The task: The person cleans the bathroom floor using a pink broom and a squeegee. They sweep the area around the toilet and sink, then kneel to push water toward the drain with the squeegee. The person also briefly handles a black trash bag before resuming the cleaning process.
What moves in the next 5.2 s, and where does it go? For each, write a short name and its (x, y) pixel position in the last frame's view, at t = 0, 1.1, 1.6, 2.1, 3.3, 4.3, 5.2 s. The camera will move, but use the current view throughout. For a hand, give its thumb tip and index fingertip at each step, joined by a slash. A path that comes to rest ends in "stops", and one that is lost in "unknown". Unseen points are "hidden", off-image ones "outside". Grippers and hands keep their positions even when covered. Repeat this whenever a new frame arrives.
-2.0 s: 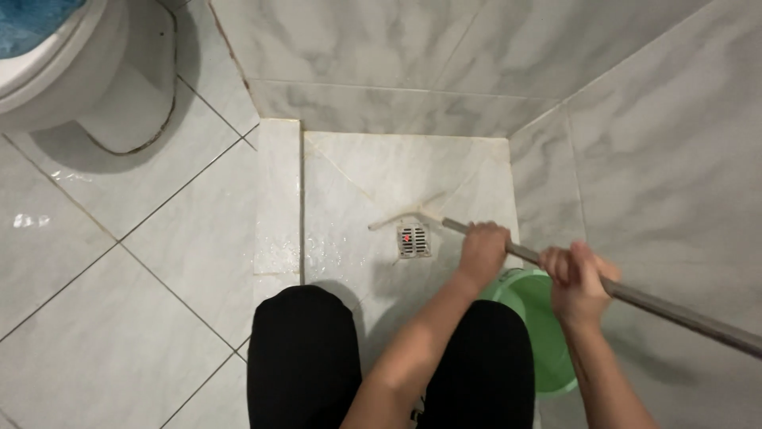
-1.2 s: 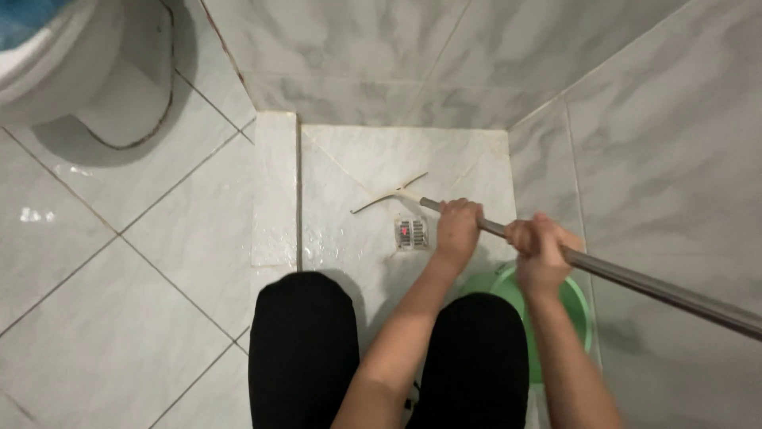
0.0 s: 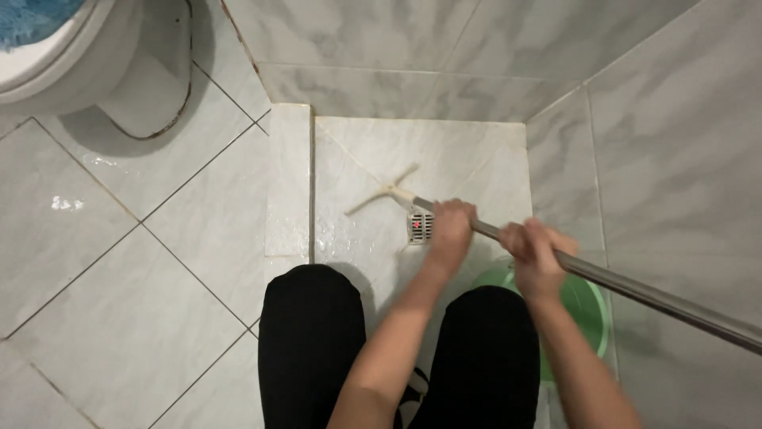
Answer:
long-handled squeegee: (494, 232) (539, 245) (460, 210) (495, 180) (482, 217) (603, 241) (618, 280)
left hand: (473, 213)/(472, 225) (514, 241)/(515, 244) (440, 196)/(438, 209) (412, 184)/(414, 199) (472, 209)/(469, 217) (541, 188)/(539, 183) (556, 219)/(552, 224)
right hand: (530, 222)/(534, 258) (594, 235)/(615, 261) (501, 203)/(524, 224) (454, 155)/(458, 194) (522, 189)/(518, 219) (562, 185)/(552, 202) (578, 230)/(572, 252)

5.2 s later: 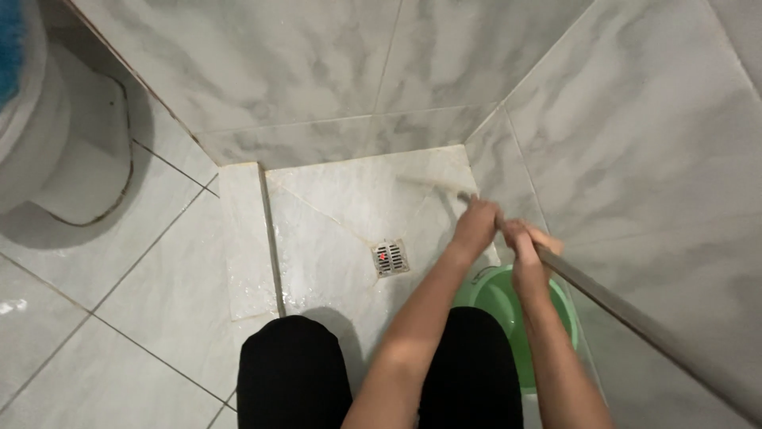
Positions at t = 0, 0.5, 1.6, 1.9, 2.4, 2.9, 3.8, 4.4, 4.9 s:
long-handled squeegee: (560, 265) (557, 261) (428, 130) (305, 154) (293, 230) (291, 226) (296, 212) stops
left hand: (499, 220)/(497, 226) (484, 226)/(479, 229) (388, 190)/(386, 191) (366, 212)/(365, 214) (357, 214)/(347, 236) (340, 213)/(342, 221) (338, 202)/(334, 227) (342, 207)/(346, 225) (340, 208)/(342, 228)
right hand: (511, 226)/(510, 247) (499, 227)/(497, 242) (422, 229)/(425, 218) (408, 226)/(410, 219) (390, 264)/(391, 258) (391, 265)/(392, 261) (385, 261)/(386, 255) (382, 258)/(383, 258) (383, 261)/(384, 262)

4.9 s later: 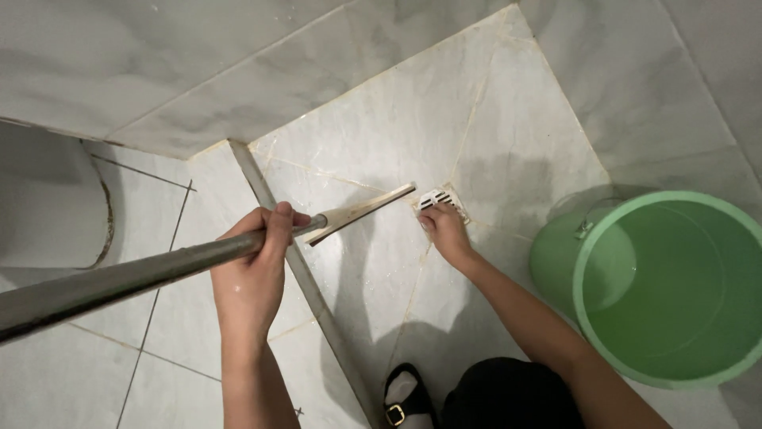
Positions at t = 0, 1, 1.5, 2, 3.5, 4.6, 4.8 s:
long-handled squeegee: (202, 256) (208, 244) outside hidden hidden hidden hidden
small red scrap of litter: hidden (454, 204) outside hidden hidden hidden hidden
left hand: (284, 208)/(301, 240) (292, 195)/(309, 221) (197, 270)/(231, 299) unknown
right hand: (419, 220)/(421, 220) (442, 205)/(442, 204) (465, 285)/(471, 297) unknown

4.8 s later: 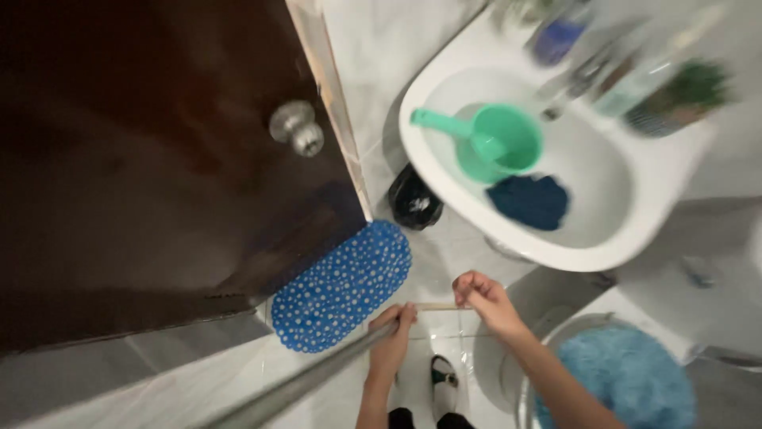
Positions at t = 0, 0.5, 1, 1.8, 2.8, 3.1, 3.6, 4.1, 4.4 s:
long-handled squeegee: (339, 359) (315, 257) (330, 268) (332, 315) (353, 333) (356, 336) (323, 336) (453, 282) outside
trash bin with black bag: (414, 200) (414, 200) (426, 202) (436, 271) (446, 262) stops
left hand: (409, 308)/(415, 320) (396, 259)/(397, 268) (400, 253)/(398, 268) (395, 286)/(397, 302) (403, 296)/(406, 310) (401, 299)/(404, 312) (385, 305)/(390, 319) (418, 347)/(415, 356) outside
right hand: (463, 292)/(458, 290) (416, 237)/(417, 230) (412, 246)/(414, 245) (424, 314)/(426, 313) (450, 299)/(448, 278) (445, 319)/(447, 282) (441, 325)/(439, 281) (380, 428)/(395, 360) outside

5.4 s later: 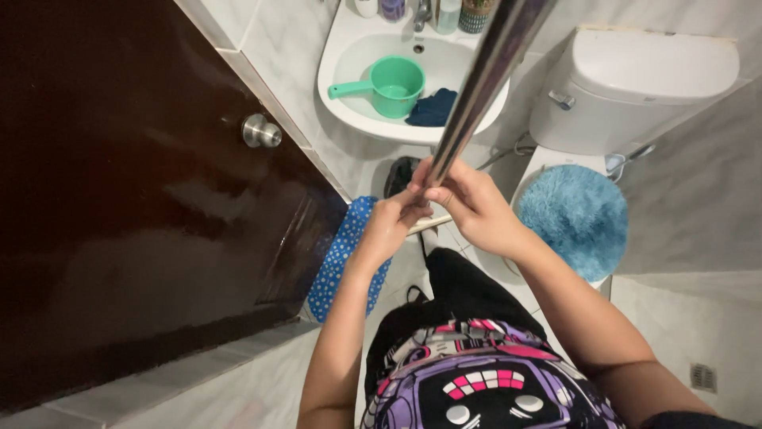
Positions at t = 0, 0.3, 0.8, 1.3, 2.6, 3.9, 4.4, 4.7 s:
long-handled squeegee: (458, 131) (438, 135) (495, 128) (558, 233) (482, 284) (488, 328) (483, 338) (479, 392)
left hand: (429, 213)/(432, 207) (419, 211)/(422, 204) (447, 193)/(443, 181) (504, 231)/(501, 228) (461, 254)/(466, 249) (473, 295)/(476, 291) (470, 300)/(473, 296) (472, 367)/(477, 362)
right hand: (425, 190)/(427, 191) (414, 195)/(418, 195) (435, 172)/(435, 171) (491, 211)/(492, 219) (464, 242)/(465, 242) (478, 285)/(479, 288) (479, 298)/(479, 301) (481, 363)/(481, 367)

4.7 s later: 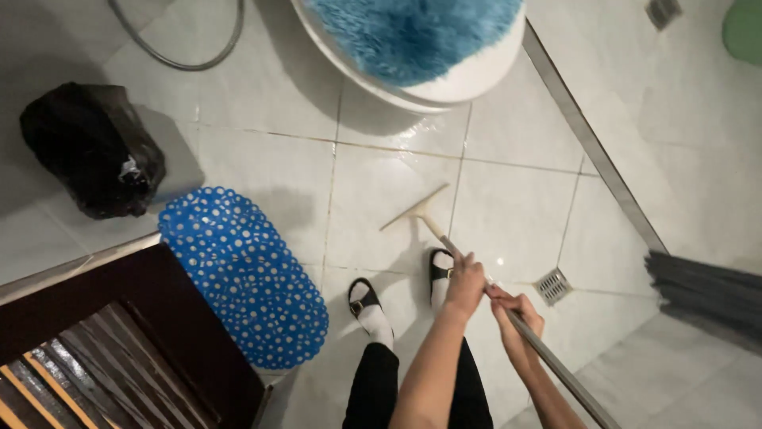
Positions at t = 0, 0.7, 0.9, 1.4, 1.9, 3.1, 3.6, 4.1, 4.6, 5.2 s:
long-handled squeegee: (518, 322) (503, 337) (558, 348) (630, 379) (561, 349) (593, 340) (686, 425) (638, 401) outside (649, 335)
left hand: (479, 280)/(478, 269) (431, 279)/(427, 273) (479, 284)/(477, 276) (552, 310)/(548, 304) (485, 279)/(482, 279) (526, 259)/(520, 251) (633, 361)/(621, 354) (555, 321)/(549, 325) (649, 370)/(639, 363) (590, 255)/(589, 247)
right hand: (493, 300)/(497, 305) (445, 300)/(447, 301) (509, 315)/(512, 316) (582, 344)/(581, 346) (517, 315)/(521, 313) (573, 302)/(570, 299) (676, 403)/(669, 399) (603, 361)/(602, 358) (713, 420)/(706, 414) (665, 302)/(666, 298)

